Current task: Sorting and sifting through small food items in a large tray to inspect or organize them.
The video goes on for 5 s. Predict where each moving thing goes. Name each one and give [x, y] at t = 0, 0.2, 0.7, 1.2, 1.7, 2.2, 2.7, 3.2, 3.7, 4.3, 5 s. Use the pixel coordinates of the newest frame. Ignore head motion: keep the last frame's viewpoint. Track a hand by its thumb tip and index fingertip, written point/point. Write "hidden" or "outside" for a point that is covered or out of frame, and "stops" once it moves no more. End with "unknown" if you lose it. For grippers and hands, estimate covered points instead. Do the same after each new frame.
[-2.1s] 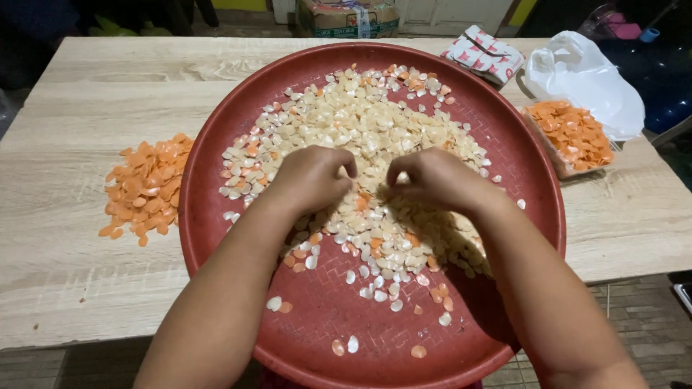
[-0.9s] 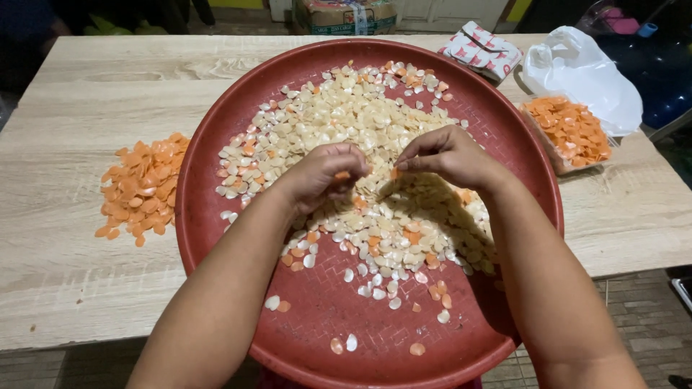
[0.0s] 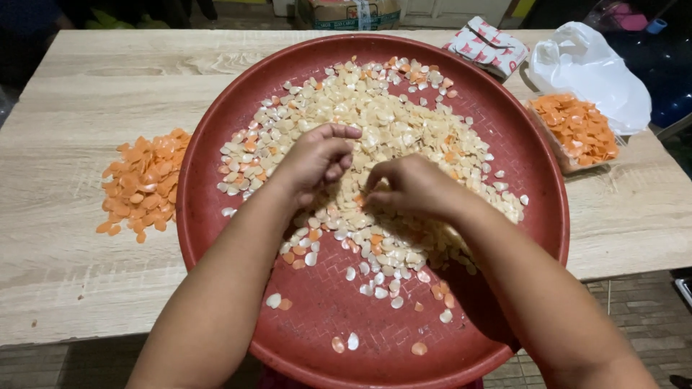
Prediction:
left hand: [350, 149]/[355, 137] [355, 155]/[361, 150] [357, 203]/[361, 199] [360, 212]/[355, 210] [331, 199]/[338, 201] [346, 203]/[347, 199] [358, 214]/[358, 209] [359, 201]/[359, 199] [369, 193]/[365, 184] [359, 213]/[357, 208] [334, 137]/[336, 137]
right hand: [372, 203]/[367, 192] [363, 214]/[359, 199] [415, 156]/[409, 148] [385, 195]/[384, 188] [360, 218]/[352, 209] [378, 199]/[381, 202] [413, 161]/[410, 158] [379, 211]/[374, 205] [368, 215]/[366, 211] [396, 168]/[393, 172] [378, 211]/[384, 207]

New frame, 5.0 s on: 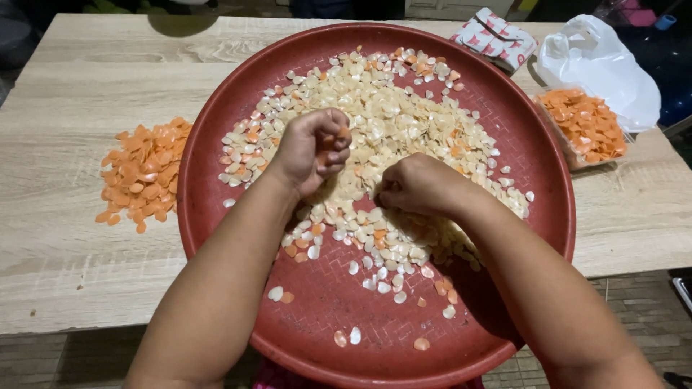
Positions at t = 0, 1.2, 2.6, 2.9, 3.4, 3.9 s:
left hand: [337, 127]/[339, 127] [363, 181]/[360, 180] [353, 145]/[348, 138] [361, 150]/[369, 146] [443, 237]/[448, 233] [379, 162]/[382, 155]
right hand: [380, 204]/[386, 200] [399, 180]/[392, 168] [398, 169]/[398, 166] [435, 132]/[424, 130] [459, 91]/[456, 108] [428, 124]/[432, 131]

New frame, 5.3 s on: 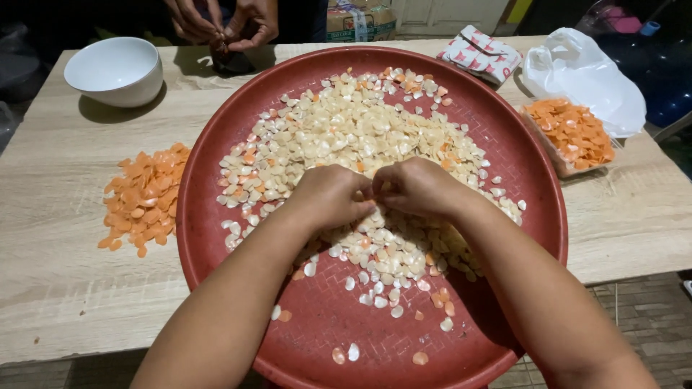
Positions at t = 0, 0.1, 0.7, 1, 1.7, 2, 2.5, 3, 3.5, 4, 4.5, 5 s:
handful of orange chips: hidden hidden hidden hidden hidden hidden hidden hidden hidden hidden [311, 161] [385, 215]
left hand: [373, 210]/[372, 203] [371, 211]/[370, 205] [354, 161]/[356, 166] [343, 149]/[345, 157] [353, 206]/[352, 202] [360, 210]/[353, 205] [358, 212]/[350, 211] [357, 217]/[350, 216] [362, 173]/[362, 168] [367, 175]/[361, 167] [317, 130]/[326, 140] [378, 169]/[397, 192]
right hand: [381, 205]/[374, 195] [386, 199]/[378, 192] [412, 144]/[397, 148] [374, 209]/[364, 201] [369, 214]/[367, 206] [405, 157]/[394, 159] [375, 181]/[379, 170] [378, 183]/[378, 175] [408, 146]/[408, 143] [369, 209]/[365, 202] [374, 198]/[369, 194] [407, 150]/[399, 152]

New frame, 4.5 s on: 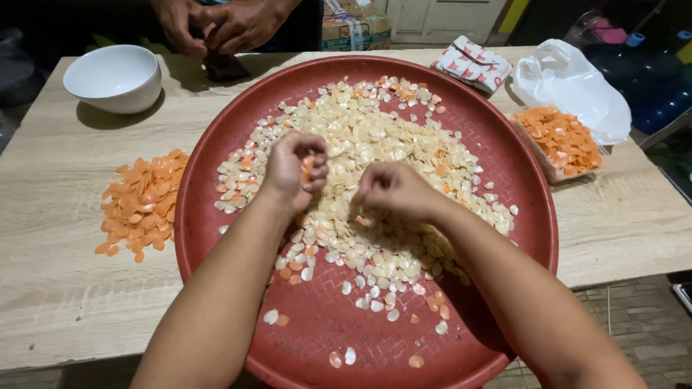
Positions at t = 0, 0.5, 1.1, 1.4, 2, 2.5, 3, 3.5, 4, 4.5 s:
heap of cream and orange chips: [360, 159] [360, 159] [360, 159] [360, 159] [360, 159] [359, 174] [359, 172] [361, 166] stops
handful of orange chips: [307, 168] [380, 221] hidden hidden hidden hidden hidden hidden hidden hidden
left hand: [313, 138]/[322, 147] [373, 175]/[392, 198] [373, 168]/[371, 189] [275, 103]/[287, 135] [92, 199]/[88, 217] [104, 210]/[90, 218] [152, 205]/[132, 190] [340, 204]/[346, 184] [346, 195]/[353, 186] [350, 245]/[353, 220]
right hand: [369, 204]/[364, 200] [401, 157]/[394, 159] [381, 206]/[356, 138] [390, 179]/[377, 133] [377, 168]/[376, 153] [298, 270]/[286, 230] [330, 224]/[332, 206] [413, 183]/[412, 166] [408, 181]/[406, 153] [394, 226]/[379, 199]

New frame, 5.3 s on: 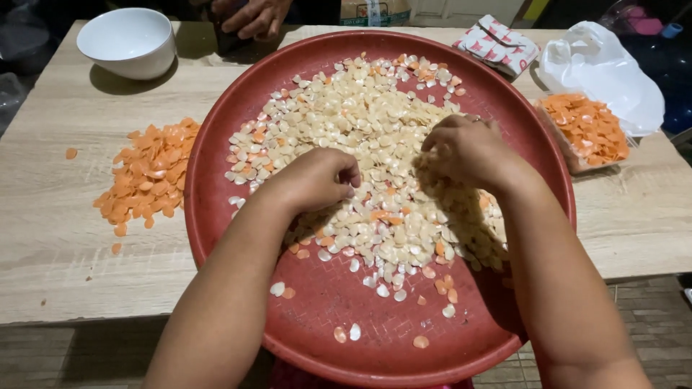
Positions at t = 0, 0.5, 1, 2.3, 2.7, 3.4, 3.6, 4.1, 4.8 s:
left hand: [350, 198]/[352, 192] [348, 213]/[348, 207] [371, 228]/[364, 221] [370, 208]/[379, 198] [367, 192]/[379, 179] [375, 166]/[379, 140] [375, 167]/[380, 141] [371, 194]/[373, 188] [386, 199]/[384, 196]
right hand: [432, 172]/[429, 158] [418, 222]/[413, 209] [387, 225]/[385, 214] [410, 220]/[412, 209] [426, 175]/[425, 171] [381, 176]/[383, 162] [383, 172]/[386, 160] [389, 202]/[392, 193] [413, 145]/[410, 146]

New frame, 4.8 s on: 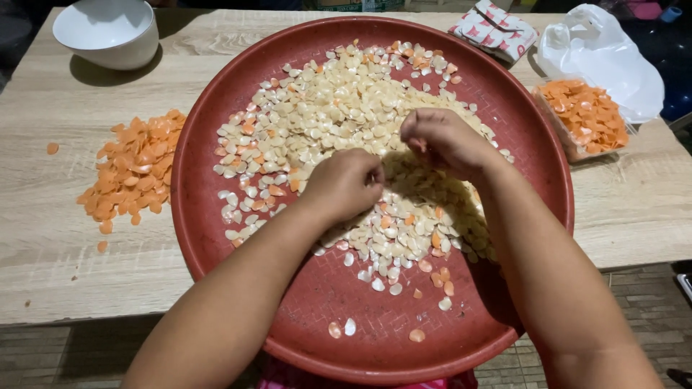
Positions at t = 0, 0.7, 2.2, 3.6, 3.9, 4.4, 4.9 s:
left hand: [380, 192]/[377, 189] [356, 162]/[357, 166] [363, 166]/[357, 165] [359, 138]/[358, 142] [374, 133]/[381, 127] [364, 132]/[376, 121] [370, 205]/[369, 192]
right hand: [406, 135]/[403, 136] [399, 183]/[394, 178] [414, 129]/[406, 131] [367, 131]/[368, 152] [366, 122]/[343, 165] [377, 121]/[372, 152] [380, 205]/[386, 196]

